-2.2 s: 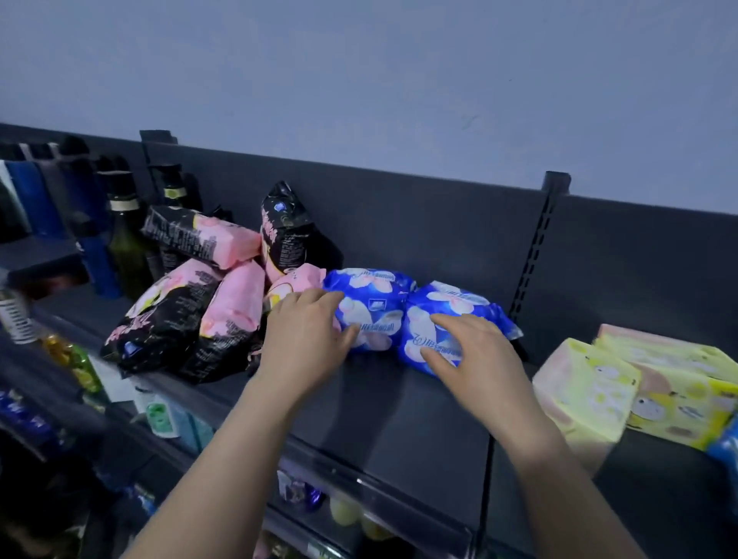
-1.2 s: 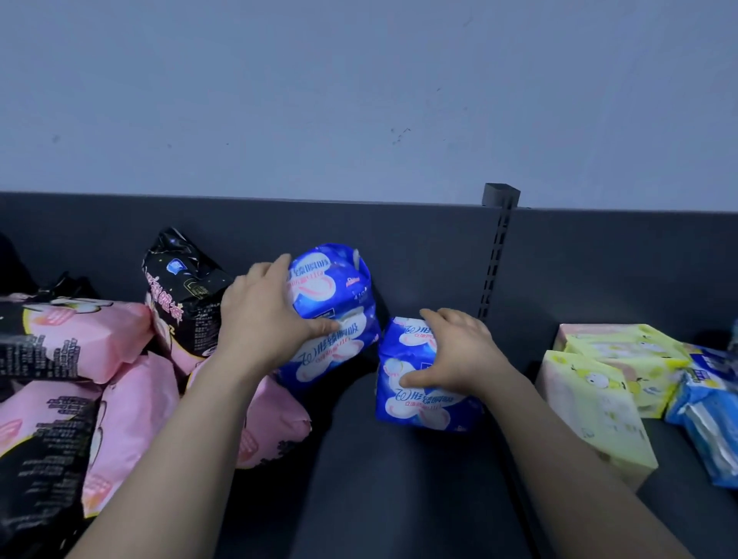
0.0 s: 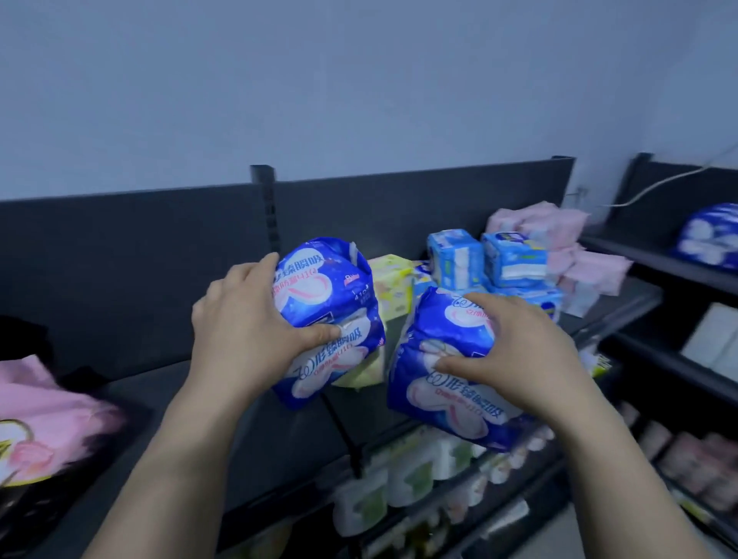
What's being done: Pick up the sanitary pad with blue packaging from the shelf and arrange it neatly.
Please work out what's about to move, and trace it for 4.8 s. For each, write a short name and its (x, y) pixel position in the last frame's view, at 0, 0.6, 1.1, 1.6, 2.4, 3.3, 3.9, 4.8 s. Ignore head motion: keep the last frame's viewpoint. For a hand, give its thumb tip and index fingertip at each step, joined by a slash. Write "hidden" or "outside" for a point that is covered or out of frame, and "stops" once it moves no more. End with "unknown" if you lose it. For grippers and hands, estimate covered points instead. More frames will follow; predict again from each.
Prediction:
blue sanitary pad pack: (326, 319) outside outside outside outside outside outside outside
blue sanitary pad pack: (457, 369) outside outside outside outside outside outside outside
left hand: (345, 330)/(281, 254) outside/(654, 311) outside outside outside outside outside outside
right hand: (431, 368)/(455, 305) outside outside outside outside outside outside outside

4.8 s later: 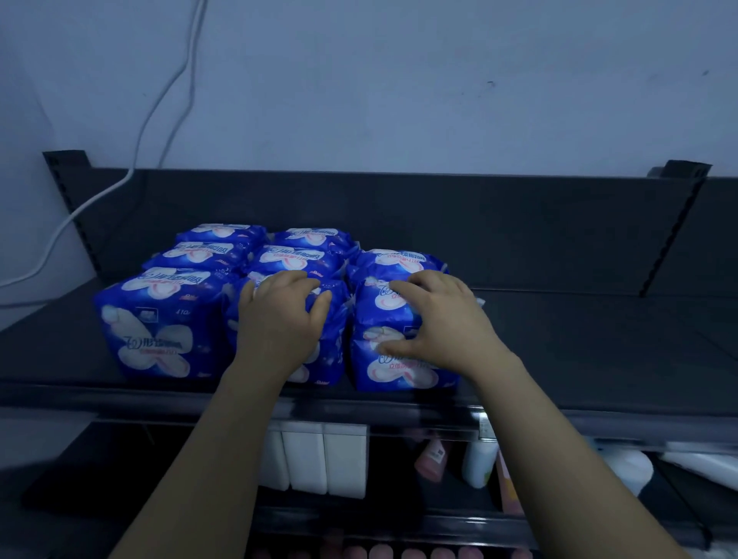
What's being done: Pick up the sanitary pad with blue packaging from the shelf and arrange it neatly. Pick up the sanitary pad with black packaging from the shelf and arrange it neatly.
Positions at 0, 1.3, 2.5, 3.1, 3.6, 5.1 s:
blue sanitary pad pack: (398, 335) (391, 353) stops
right hand: (376, 348)/(389, 285) outside unknown

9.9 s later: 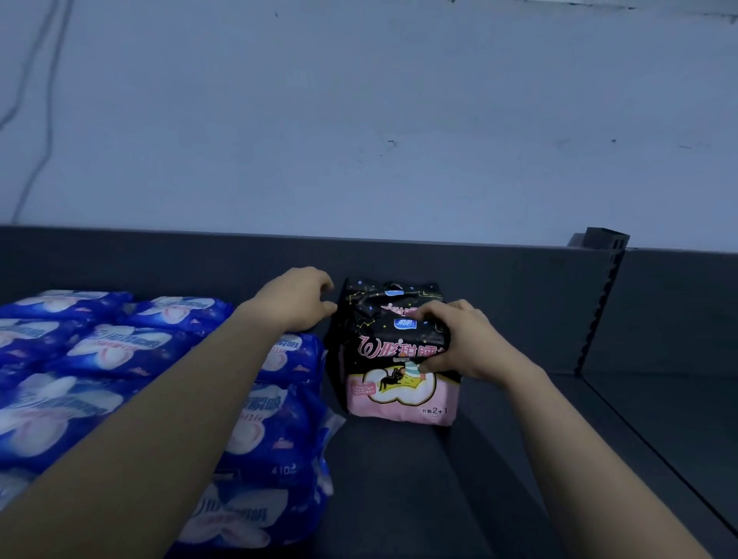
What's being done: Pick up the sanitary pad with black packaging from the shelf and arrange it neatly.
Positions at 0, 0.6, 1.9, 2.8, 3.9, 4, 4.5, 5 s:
black and pink sanitary pad pack: (402, 365) (401, 368) outside hidden hidden hidden hidden hidden
left hand: (336, 302)/(330, 283) (370, 344)/(355, 327) unknown
right hand: (418, 369)/(411, 315) (420, 351)/(428, 296) unknown

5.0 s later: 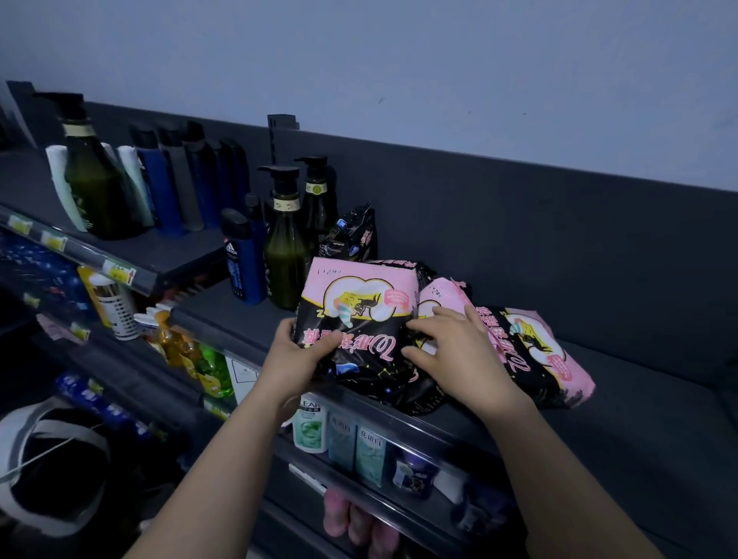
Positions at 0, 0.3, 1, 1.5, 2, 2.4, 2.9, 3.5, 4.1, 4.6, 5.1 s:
black and pink sanitary pad pack: (357, 323) (332, 314) (352, 334) (349, 329) (331, 330) (331, 328) (483, 339) outside hidden hidden hidden
black and pink sanitary pad pack: (438, 340) (429, 346) (456, 352) (461, 367) (469, 391) (491, 387) (701, 407) hidden hidden hidden hidden
left hand: (343, 335)/(319, 324) (312, 305)/(275, 290) (314, 295)/(308, 294) (318, 287)/(311, 292) (303, 287)/(296, 294) (305, 285)/(295, 288) (470, 281)/(456, 282) unknown
right hand: (402, 342)/(403, 318) (446, 326)/(462, 302) (474, 356)/(513, 348) (437, 349)/(435, 302) (440, 359)/(441, 331) (464, 347)/(480, 322) (705, 358)/outside unknown

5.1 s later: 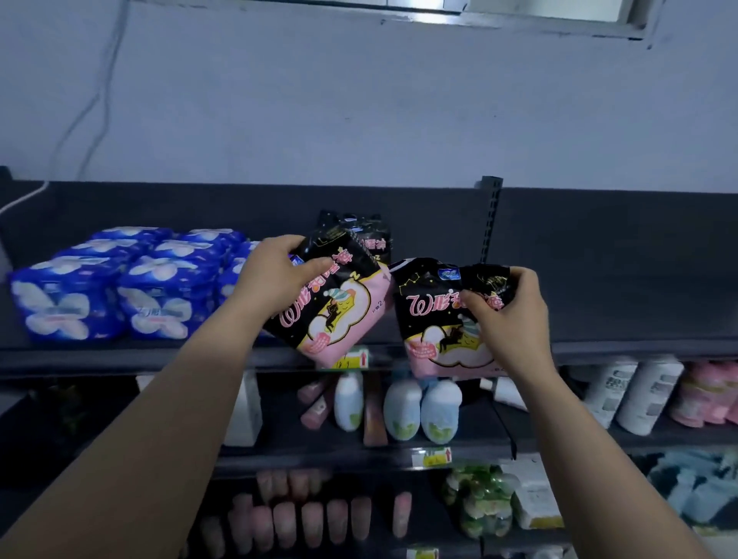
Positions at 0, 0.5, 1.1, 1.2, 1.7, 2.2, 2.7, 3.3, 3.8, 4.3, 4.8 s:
black and pink sanitary pad pack: (331, 300) (361, 275) (355, 274) (356, 275) (337, 271) (357, 240) (357, 240) (357, 240) hidden hidden hidden
black and pink sanitary pad pack: (454, 319) (464, 261) (449, 260) (450, 258) (391, 269) (357, 279) (359, 281) (354, 295) (354, 295) hidden hidden
left hand: (332, 258)/(323, 258) (378, 244)/(368, 229) (341, 268)/(338, 229) (343, 266)/(339, 230) (328, 241)/(321, 229) (330, 262)/(330, 247) (327, 257)/(324, 242) (310, 326)/(289, 317) outside unknown
right hand: (463, 290)/(494, 274) (469, 244)/(488, 233) (456, 245)/(474, 234) (456, 243)/(475, 233) (399, 253)/(416, 243) (370, 270)/(386, 261) (379, 273)/(397, 250) (350, 327)/(349, 299) outside/(184, 527) unknown

